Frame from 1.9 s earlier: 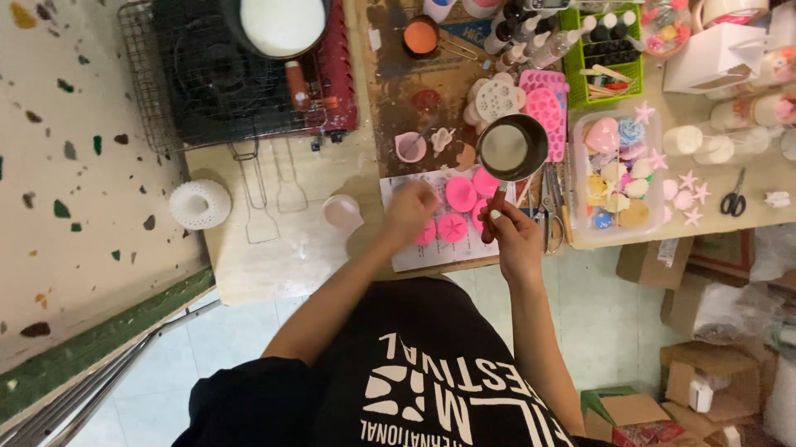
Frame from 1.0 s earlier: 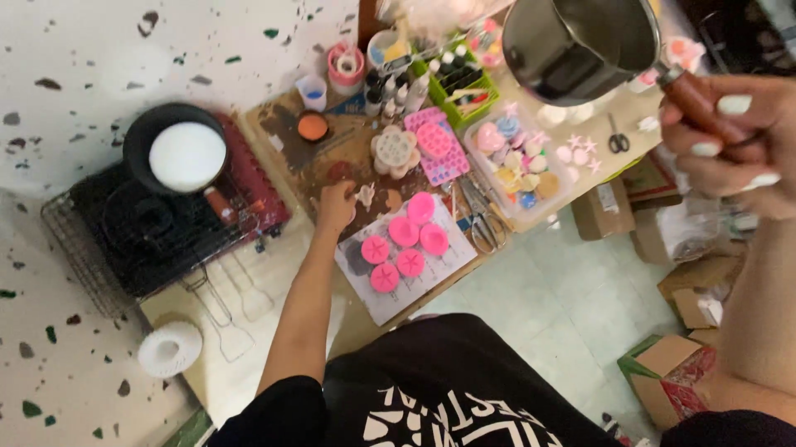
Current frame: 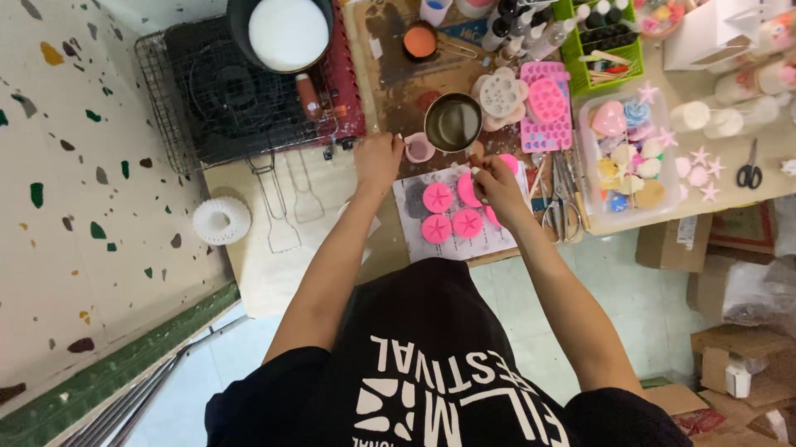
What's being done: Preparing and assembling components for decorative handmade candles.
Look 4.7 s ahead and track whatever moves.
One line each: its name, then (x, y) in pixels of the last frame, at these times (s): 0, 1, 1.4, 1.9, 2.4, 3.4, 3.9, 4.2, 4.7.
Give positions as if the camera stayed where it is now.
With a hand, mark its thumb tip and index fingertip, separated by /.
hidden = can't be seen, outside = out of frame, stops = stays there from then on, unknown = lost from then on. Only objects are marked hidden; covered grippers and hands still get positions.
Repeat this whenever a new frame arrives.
small steel saucepan with wooden handle: (453, 123) (449, 123) (448, 121) (440, 123) (428, 132) (420, 130) (420, 49) (381, 6) (395, 58)
left hand: (399, 137)/(391, 145) (397, 139)/(391, 152) (367, 158)/(364, 153) (365, 297)/(369, 292) (349, 301)/(359, 303) (337, 313)/(359, 314) (337, 315)/(360, 312) (340, 325)/(360, 318) (341, 336)/(359, 333)
right hand: (476, 171)/(475, 166) (467, 170)/(470, 163) (467, 169)/(472, 160) (458, 171)/(464, 161) (455, 178)/(460, 164) (449, 173)/(450, 161) (443, 97)/(438, 100) (401, 44)/(405, 51) (419, 94)/(420, 90)

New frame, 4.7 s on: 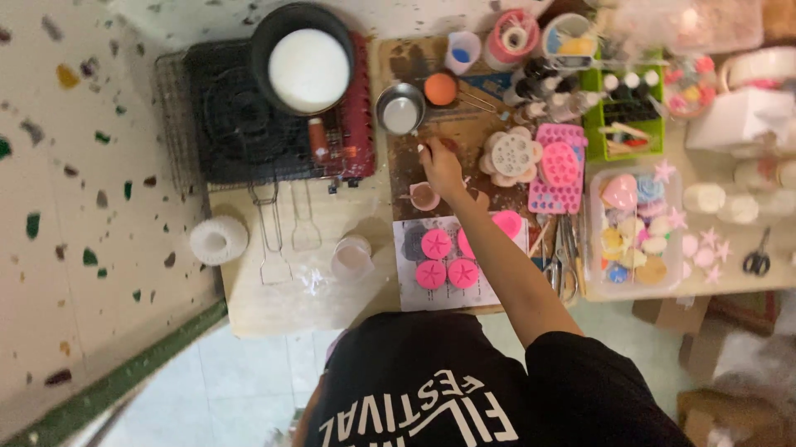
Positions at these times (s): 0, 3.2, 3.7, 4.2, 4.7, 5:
small steel saucepan with wooden handle: (400, 109) (442, 118) stops
white molded wax piece: hidden (657, 225) (657, 225) (665, 222) (549, 183) (448, 132)
right hand: (423, 145)/(424, 140) (637, 254)/(653, 241) (650, 231)/(667, 218) (645, 228)/(656, 226) (541, 182)/(542, 167) (452, 132)/(453, 120)

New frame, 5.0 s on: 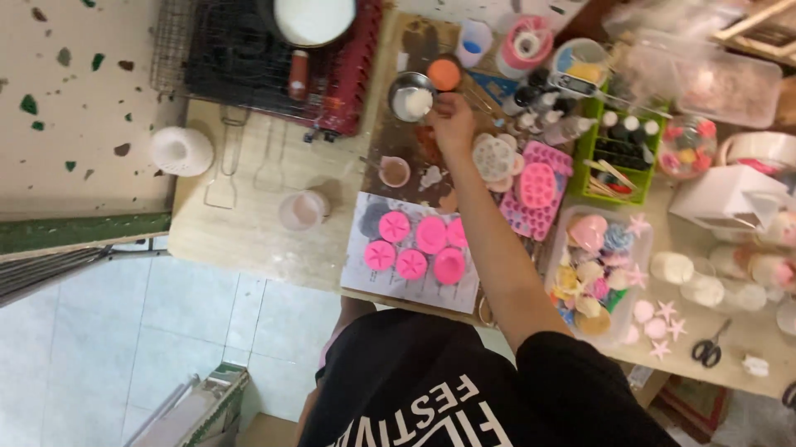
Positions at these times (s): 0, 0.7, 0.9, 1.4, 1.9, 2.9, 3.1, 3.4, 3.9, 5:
small steel saucepan with wooden handle: (412, 97) (378, 95) (287, 142) (211, 56) (224, 33) (212, 25) (211, 25) (210, 24) (212, 24) (223, 26)
white molded wax piece: (418, 103) (244, 46) stops
black stove knob: (328, 135) (328, 135) (328, 135) (328, 135) (331, 140) (347, 138) (351, 138) (349, 138) (348, 140) (336, 137)
left hand: (321, 359)/(326, 373) (322, 280)/(327, 291) (326, 225)/(343, 215) (219, 120)/(232, 137) (210, 101)/(229, 116) (207, 100)/(212, 102) (205, 99)/(212, 102) (204, 99)/(208, 100) (206, 100)/(209, 99) (193, 125)/(178, 115)
right hand: (430, 111)/(435, 99) (401, 176)/(413, 171) (322, 234)/(331, 219) (347, 156)/(339, 156) (340, 145)/(356, 142) (370, 143)/(356, 144) (369, 147)/(362, 149) (369, 146)/(363, 152) (367, 146)/(348, 144) (367, 172)/(364, 169)

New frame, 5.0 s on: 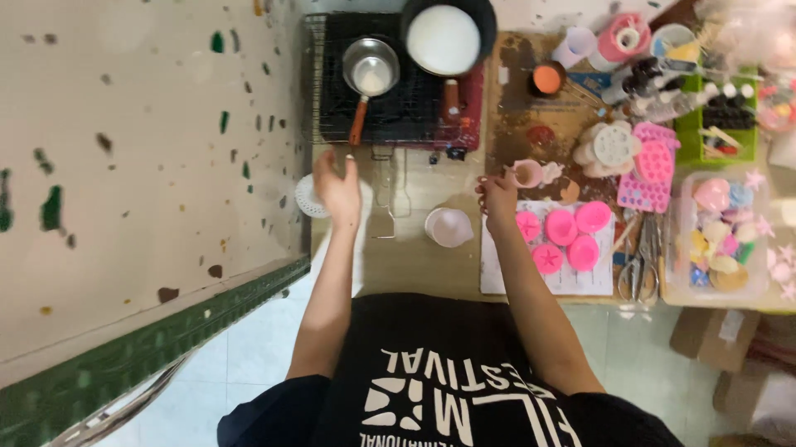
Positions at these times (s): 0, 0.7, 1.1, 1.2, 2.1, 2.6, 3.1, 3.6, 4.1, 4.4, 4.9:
left hand: (349, 158)/(332, 152) (380, 219)/(374, 207) (382, 239)/(377, 225) (387, 241)/(382, 228) (505, 183)/(507, 155) (505, 185)/(509, 158) (507, 185)/(508, 157) (508, 186)/(509, 158) (510, 185)/(510, 158) (512, 184)/(509, 159) (511, 184)/(505, 165)
right hand: (485, 182)/(480, 180) (492, 176)/(491, 164) (526, 167)/(530, 155) (524, 162)/(539, 149) (533, 181)/(533, 176) (529, 181)/(530, 178) (527, 176)/(527, 175) (528, 173)/(530, 168) (524, 174)/(529, 176) (525, 170)/(523, 171) (527, 168)/(525, 167)

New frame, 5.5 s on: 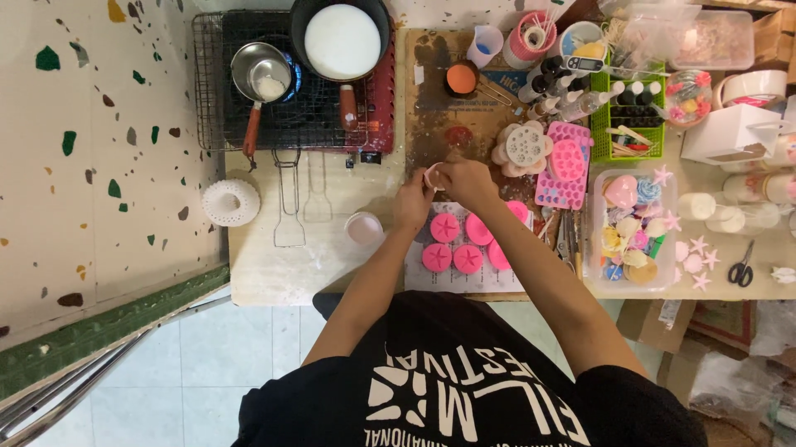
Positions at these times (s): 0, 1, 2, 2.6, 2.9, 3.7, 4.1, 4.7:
left hand: (434, 185)/(427, 171) (433, 185)/(427, 171) (431, 205)/(423, 169) (413, 258)/(408, 268) (421, 278)/(414, 279) (414, 277)/(410, 280) (416, 279)/(412, 281) (420, 273)/(416, 275)
right hand: (439, 176)/(440, 174) (437, 178)/(437, 178) (444, 178)/(444, 178) (443, 180)/(443, 177) (440, 171)/(439, 168) (439, 178)/(441, 177) (445, 171)/(445, 168) (501, 87)/(506, 73)

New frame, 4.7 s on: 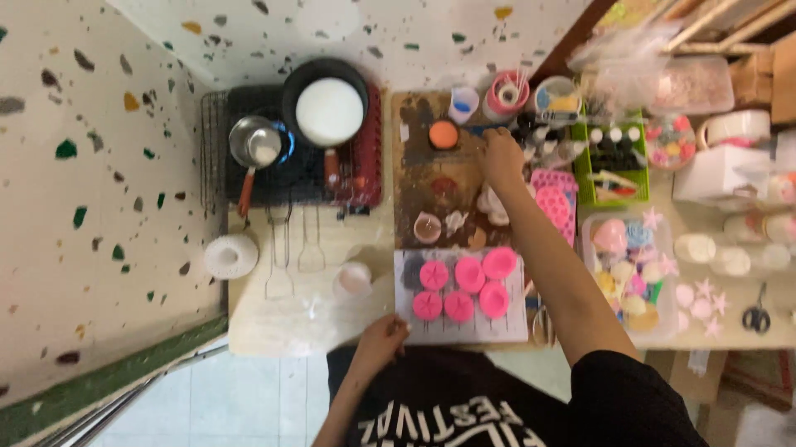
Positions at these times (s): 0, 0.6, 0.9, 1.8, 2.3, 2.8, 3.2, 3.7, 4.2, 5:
small steel saucepan with wooden handle: (255, 142) (255, 142) (255, 142) (255, 142) (255, 142) (255, 142) (254, 143) (252, 142) (241, 144) (234, 141)
left hand: (408, 328)/(405, 330) (403, 322)/(405, 324) (416, 323)/(417, 325) (414, 306)/(413, 296) (425, 280)/(422, 249) (248, 205)/(216, 198) (237, 191)/(238, 192) (237, 197)/(235, 192) (238, 199)/(238, 197) (227, 200)/(222, 195)
right hand: (481, 149)/(485, 136) (469, 112)/(470, 96) (466, 112)/(473, 88) (439, 225)/(440, 216) (420, 233)/(421, 228) (429, 229)/(427, 224) (440, 231)/(437, 222) (433, 233)/(429, 224) (434, 232)/(431, 225) (452, 232)/(470, 200)

